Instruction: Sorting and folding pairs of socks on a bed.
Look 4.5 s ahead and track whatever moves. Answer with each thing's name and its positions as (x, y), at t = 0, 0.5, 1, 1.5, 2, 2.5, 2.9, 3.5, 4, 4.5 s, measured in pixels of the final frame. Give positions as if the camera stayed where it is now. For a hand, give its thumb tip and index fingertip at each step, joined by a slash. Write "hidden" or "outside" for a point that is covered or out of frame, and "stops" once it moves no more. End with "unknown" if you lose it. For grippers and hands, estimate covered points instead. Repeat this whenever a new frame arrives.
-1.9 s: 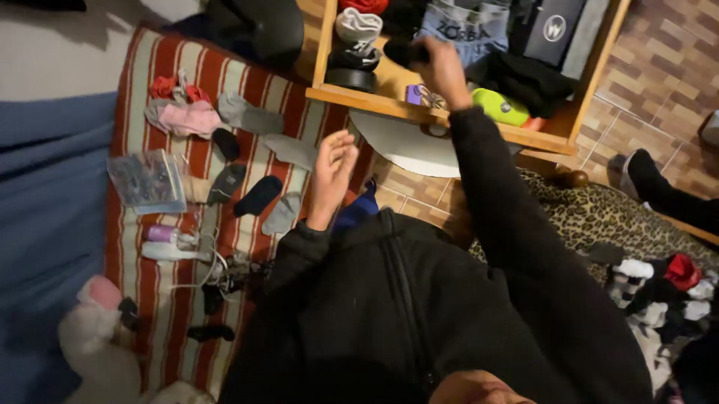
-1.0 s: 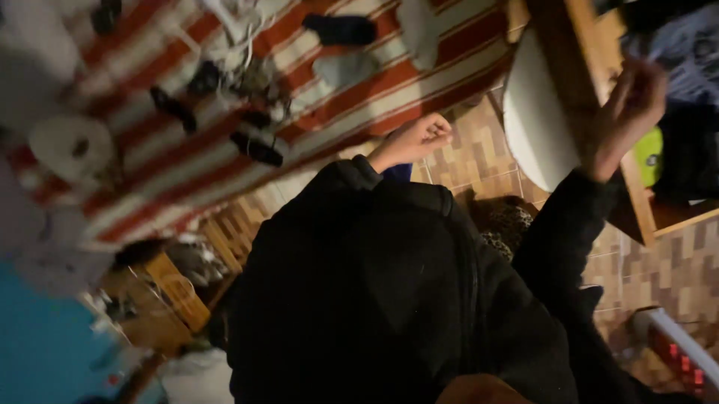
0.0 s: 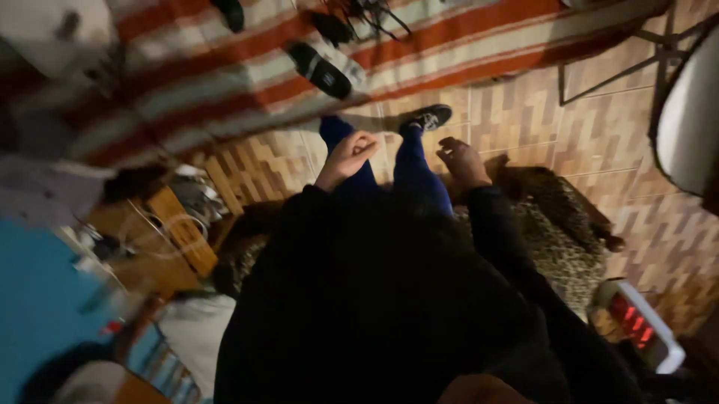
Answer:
bunch of black and white shoelaces: (368, 16) (368, 16) outside outside outside (88, 94) (284, 32) outside outside hidden
banded black socks with white logo: (320, 71) (320, 71) (320, 71) (320, 71) (320, 71) (320, 71) (320, 71) (320, 71) (320, 71) (343, 82)
black ankle sock with letter logo: (330, 28) (330, 28) (330, 28) (330, 28) (330, 28) (330, 28) (330, 28) (330, 28) (330, 28) (361, 37)
left hand: (378, 146)/(376, 142) (341, 4)/outside (327, 39)/(321, 28) outside outside (176, 25)/(176, 28) (265, 88)/(279, 73) (228, 33)/(252, 16) outside (331, 91)/(320, 73)
right hand: (437, 152)/(439, 143) (357, 158)/(358, 152) (361, 140)/(359, 139) (361, 130)/(361, 126) (357, 120)/(368, 105) (296, 70)/(299, 59) (279, 133)/(287, 127) (361, 87)/(356, 77) (369, 92)/(369, 91) (360, 60)/(382, 48)

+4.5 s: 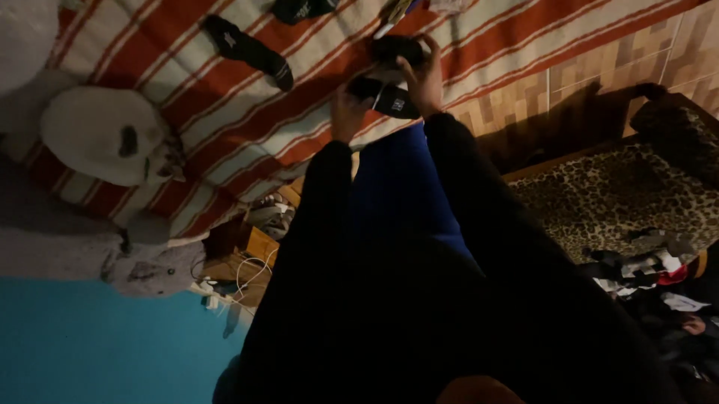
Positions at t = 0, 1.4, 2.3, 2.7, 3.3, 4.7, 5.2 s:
banded black socks with white logo: (384, 98) (367, 83) (367, 40) stops
black sock with pink motif and striped cuff: (247, 50) (247, 50) (235, 31) (377, 75) (390, 89) (418, 70) (417, 69)
black ankle sock with letter logo: (397, 50) (491, 7) stops
left hand: (371, 97)/(354, 78) (341, 82)/(320, 77) (265, 53)/(250, 52) (350, 113)/(350, 102) (340, 66)/(346, 74) (328, 38)/(340, 9) (346, 36)/(353, 10)
right hand: (397, 61)/(421, 36) (392, 96)/(403, 75) (419, 85)/(428, 69) (382, 85)/(370, 76) (394, 126)/(387, 100) (434, 104)/(412, 116) (429, 102)/(411, 109)

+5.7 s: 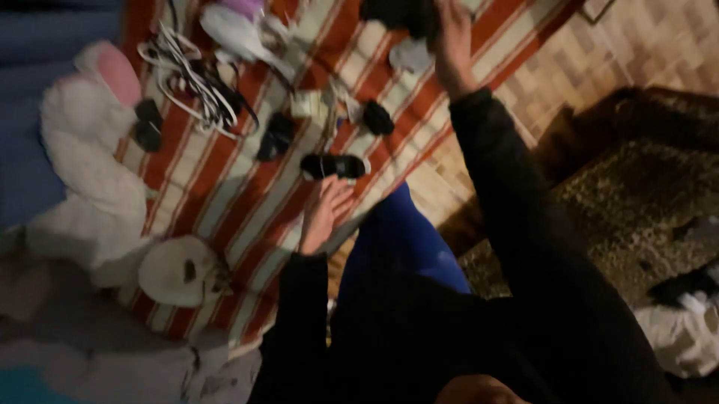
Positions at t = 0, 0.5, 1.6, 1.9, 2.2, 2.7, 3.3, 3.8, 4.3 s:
black ankle sock with letter logo: (377, 119) (377, 119) (351, 190) (340, 256) (342, 264) (316, 266) (308, 258) (235, 332) (308, 223)
left hand: (331, 182)/(334, 173) (315, 170)/(321, 163) (321, 207)/(322, 187) (342, 314)/(286, 283) (289, 271)/(284, 261) (277, 329)/(248, 292) (239, 326)/(200, 308) (206, 390)/(152, 344) (297, 227)/(244, 211)

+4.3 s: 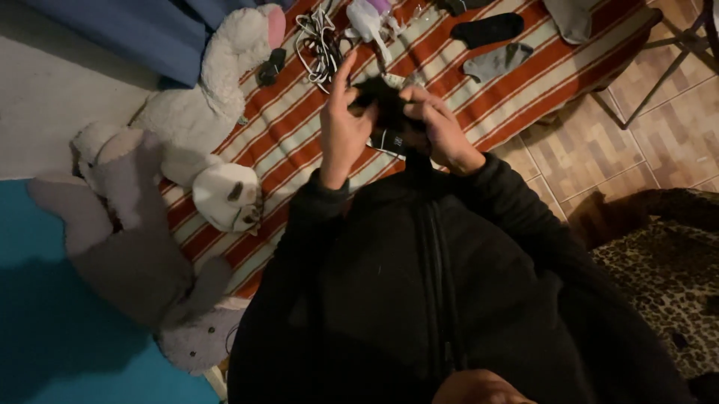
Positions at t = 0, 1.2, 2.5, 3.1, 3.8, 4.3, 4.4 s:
black ankle sock with letter logo: (383, 104) (396, 144) (377, 109) (423, 125) (388, 106) (392, 104) (386, 120)
left hand: (377, 96)/(353, 57) (366, 173)/(400, 138) (262, 103)/(283, 109) (405, 147)/(409, 121) (378, 129)/(388, 103) (373, 112)/(374, 110) (369, 108)/(375, 108)
right hand: (405, 111)/(401, 107) (397, 121)/(387, 122) (483, 75)/(469, 73) (457, 100)/(458, 89) (382, 162)/(393, 122) (416, 108)/(412, 104) (410, 115)/(417, 106)

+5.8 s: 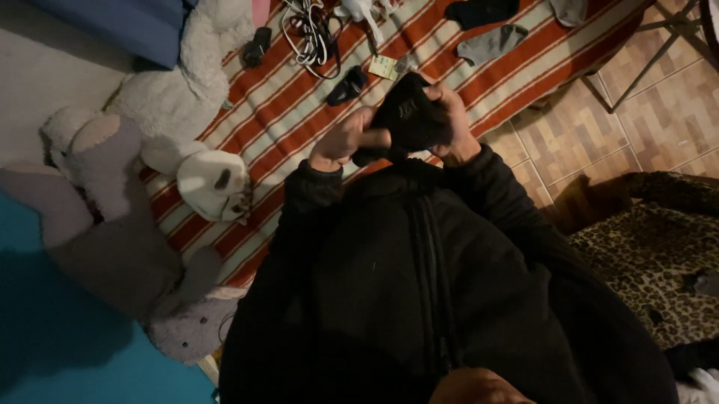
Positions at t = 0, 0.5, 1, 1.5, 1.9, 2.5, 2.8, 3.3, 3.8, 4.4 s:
black ankle sock with letter logo: (407, 114) (408, 126) (392, 89) (360, 129) (386, 108) (389, 129) (377, 141) (389, 145) (392, 121) (482, 125)
left hand: (368, 162)/(376, 132) (389, 147)/(399, 120) (328, 96)/(322, 66) (304, 129)/(289, 131) (346, 124)/(345, 101) (387, 147)/(375, 136) (377, 149)/(378, 135) (360, 151)/(355, 142) (355, 139)/(348, 120) (340, 172)/(341, 164)
right hand: (421, 90)/(401, 96) (420, 90)/(406, 88) (467, 63)/(454, 69) (394, 134)/(396, 120) (417, 103)/(416, 101) (411, 109)/(404, 105) (391, 151)/(387, 123) (403, 117)/(396, 116) (435, 121)/(431, 115) (478, 152)/(470, 152)

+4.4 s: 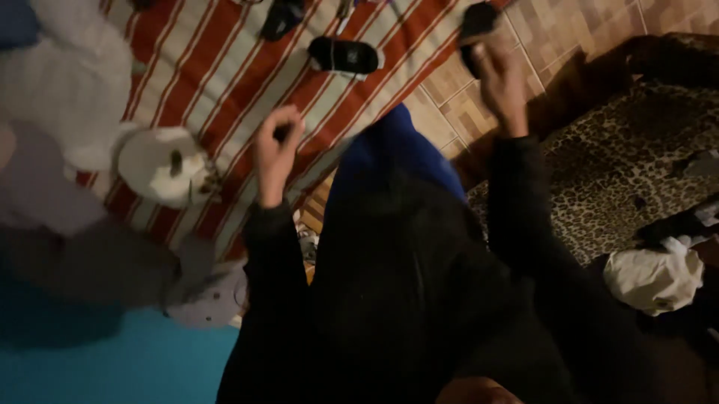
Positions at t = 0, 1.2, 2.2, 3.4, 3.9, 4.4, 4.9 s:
black ankle sock with letter logo: (480, 36) outside outside outside outside outside outside
black ankle sock with letter logo: (282, 132) (389, 143) (384, 108) (393, 102) (415, 46) (411, 38) (363, 97)
left hand: (299, 125)/(297, 112) (361, 138)/(356, 137) (381, 127)/(384, 116) (347, 81)/(351, 93) (375, 50)/(372, 35) (391, 48)/(372, 25) (285, 102)/(292, 105)
right hand: (477, 46)/(466, 47) (410, 151)/(413, 141) (412, 123)/(410, 81) (451, 78)/(436, 86) (462, 35)/(459, 29) (434, 32)/(446, 21) (434, 86)/(437, 88)

